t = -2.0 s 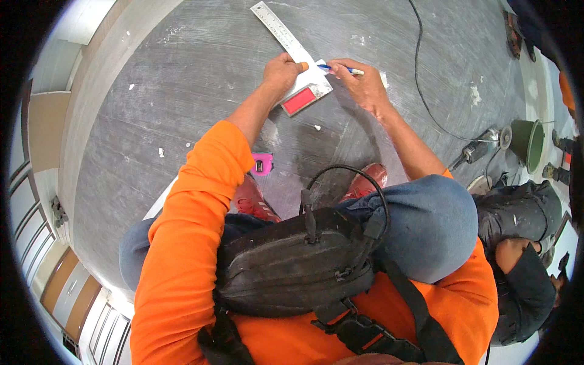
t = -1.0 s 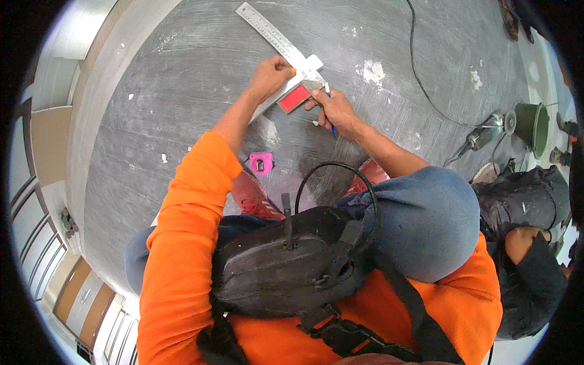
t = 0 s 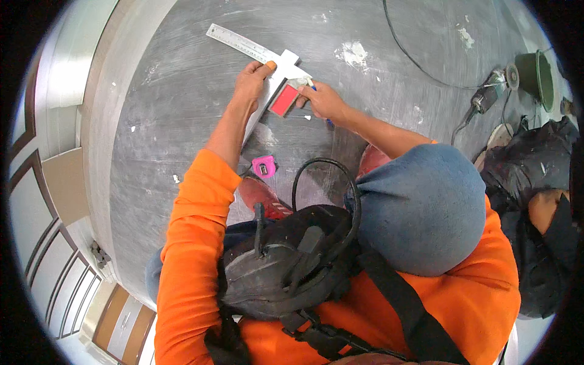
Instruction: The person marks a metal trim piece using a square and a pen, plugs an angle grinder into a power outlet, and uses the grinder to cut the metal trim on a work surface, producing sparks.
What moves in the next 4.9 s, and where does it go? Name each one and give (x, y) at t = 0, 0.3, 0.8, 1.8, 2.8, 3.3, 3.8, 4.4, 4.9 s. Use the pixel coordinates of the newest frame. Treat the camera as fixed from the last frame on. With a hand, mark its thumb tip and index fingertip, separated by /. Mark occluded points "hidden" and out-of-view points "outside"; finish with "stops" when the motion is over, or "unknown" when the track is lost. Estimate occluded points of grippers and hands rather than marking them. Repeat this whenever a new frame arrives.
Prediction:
long silver metal trim: (253, 123) (256, 118) (256, 118) (257, 118) (263, 111) (258, 117) (242, 138) (242, 140) (249, 131)
blue and white pen: (316, 91) (316, 95) (318, 94) (318, 95) (306, 50) (326, 54) (317, 93) (325, 97) (321, 98)
left hand: (274, 64)/(271, 63) (273, 61)/(272, 61) (274, 62)/(273, 62) (275, 61)/(275, 60) (278, 60)/(278, 60) (276, 61)/(276, 62) (274, 97)/(265, 82) (273, 101)/(257, 88) (273, 65)/(271, 64)
right hand: (300, 88)/(296, 96) (297, 85)/(295, 95) (298, 83)/(296, 94) (299, 84)/(295, 92) (300, 52)/(297, 49) (319, 48)/(321, 55) (300, 85)/(300, 93) (304, 83)/(305, 95) (301, 82)/(300, 91)

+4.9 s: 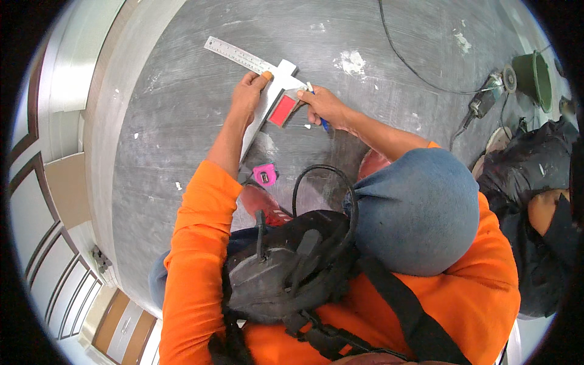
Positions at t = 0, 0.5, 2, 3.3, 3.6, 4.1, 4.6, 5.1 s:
long silver metal trim: (247, 141) (254, 132) (261, 125) (238, 152) (241, 156) (249, 143) (250, 141) (256, 131)
blue and white pen: (318, 107) (315, 105) (303, 60) (326, 102) (322, 105) (319, 99) (320, 100) (321, 57)
left hand: (269, 75)/(267, 74) (269, 70)/(268, 72) (271, 68)/(272, 69) (269, 108)/(255, 91) (271, 109)/(256, 85) (273, 69)/(272, 73) stops
right hand: (297, 91)/(297, 101) (294, 88)/(293, 97) (297, 57)/(293, 61) (307, 91)/(305, 98) (301, 90)/(301, 98) (298, 84)/(299, 93) (301, 84)/(300, 93) (313, 44)/(312, 55)

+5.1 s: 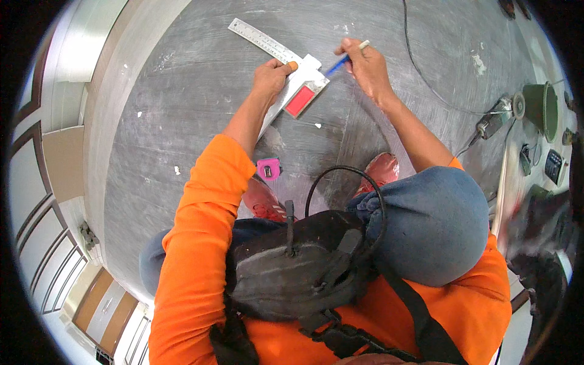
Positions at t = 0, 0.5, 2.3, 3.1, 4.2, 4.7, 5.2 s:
long silver metal trim: (266, 123) (273, 118) (255, 114) (255, 114) (255, 114) (252, 135) (262, 110)
try square with red handle: (287, 57) (291, 57) (349, 109) (365, 117) (365, 117) (365, 117) (376, 107)
blue and white pen: (346, 59) (333, 60) (367, 81) (558, 142) hidden hidden hidden
pink tape measure: (268, 169) (268, 169) hidden (346, 125) (437, 172) (488, 167) (488, 167)
left hand: (296, 64)/(294, 67) (299, 64)/(297, 67) (276, 174)/(269, 159) (354, 115)/(342, 120) (203, 162)/(197, 151) (216, 212)/(205, 202) (207, 203)/(198, 189)
right hand: (341, 45)/(337, 56) (328, 58)/(323, 58) (375, 74)/(365, 81) (552, 148)/(550, 143) (434, 168)/(436, 165) (450, 127)/(455, 123) (371, 95)/(380, 93)

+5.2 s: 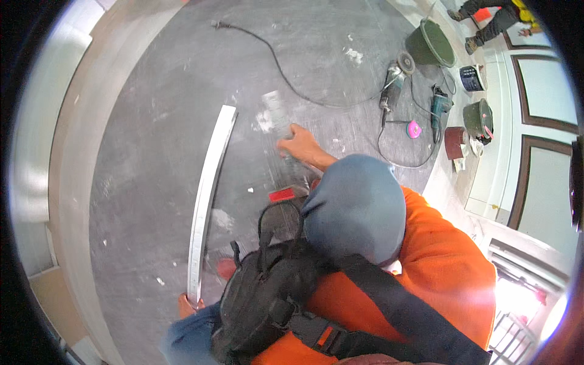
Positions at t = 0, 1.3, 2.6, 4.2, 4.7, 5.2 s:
long silver metal trim: (203, 201) (459, 190) (478, 219) (462, 230) stops
try square with red handle: (287, 151) (412, 309) (455, 269) (434, 244) stops
pink tape measure: (413, 130) (413, 130) (413, 130) (413, 130) (413, 130) (447, 183)
corded angle grinder: (394, 81) (394, 81) (394, 81) (394, 81) (425, 107) (446, 183)
cream power strip: hidden (450, 265) (450, 265) (464, 223) stops
left hand: (199, 300)/(185, 292) (276, 332)/(259, 296) (432, 265)/(430, 257) (406, 167)/(404, 157) (411, 191)/(406, 190) (424, 248)/(419, 246)
right hand: (278, 143)/(286, 136) (408, 306)/(412, 300) (451, 267)/(451, 265) (453, 226)/(459, 216) (445, 226)/(448, 215) (445, 226)/(447, 216)

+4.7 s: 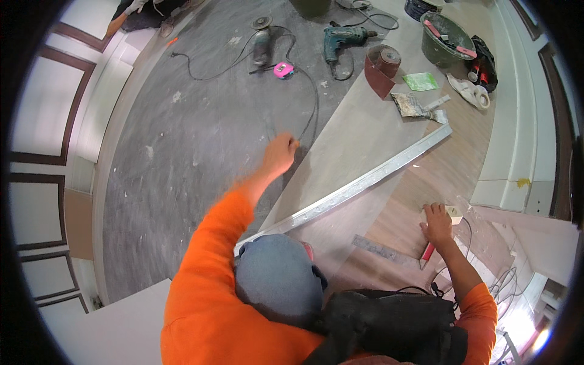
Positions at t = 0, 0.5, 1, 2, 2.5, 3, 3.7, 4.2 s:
pink tape measure: (283, 70) (304, 106) stops
corded angle grinder: (262, 44) (269, 96) (273, 94) stops
cream power strip: (450, 214) (450, 215) (428, 211) (443, 208) stops
left hand: (295, 142)/(291, 143) (320, 233)/(318, 229) (281, 93)/(290, 78) (360, 217)/(353, 205) (246, 152)/(241, 150) (414, 251)/(413, 246) (351, 236)/(363, 239) (313, 273)/(315, 272)
right hand: (423, 226)/(427, 207) (423, 226)/(425, 207) (428, 221)/(429, 200) (375, 223)/(376, 209) (447, 299)/(447, 301) (466, 195)/(442, 192) (433, 199)/(435, 198) (433, 199)/(432, 195)

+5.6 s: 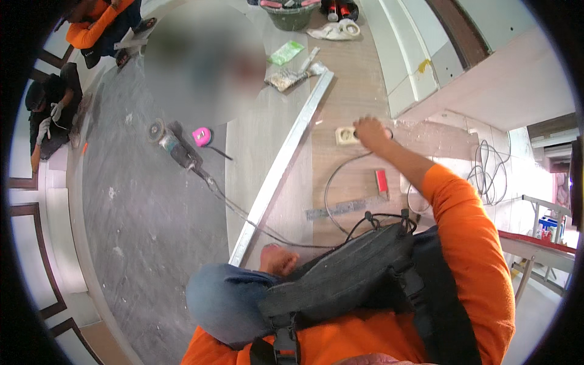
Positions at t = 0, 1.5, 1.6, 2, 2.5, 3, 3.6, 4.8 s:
long silver metal trim: (278, 167) hidden hidden (138, 223) (124, 194) (175, 202) (221, 219) (281, 188)
corded angle grinder: (175, 147) (175, 147) (175, 147) (175, 147) (175, 147) (175, 147) (280, 171) (348, 174)
right hand: (360, 134)/(357, 130) (355, 171)/(350, 165) (326, 188)/(319, 179) (349, 220)/(352, 215) (432, 210)/(432, 209) (377, 160)/(370, 142) (291, 180)/(293, 160) (350, 190)/(354, 167)

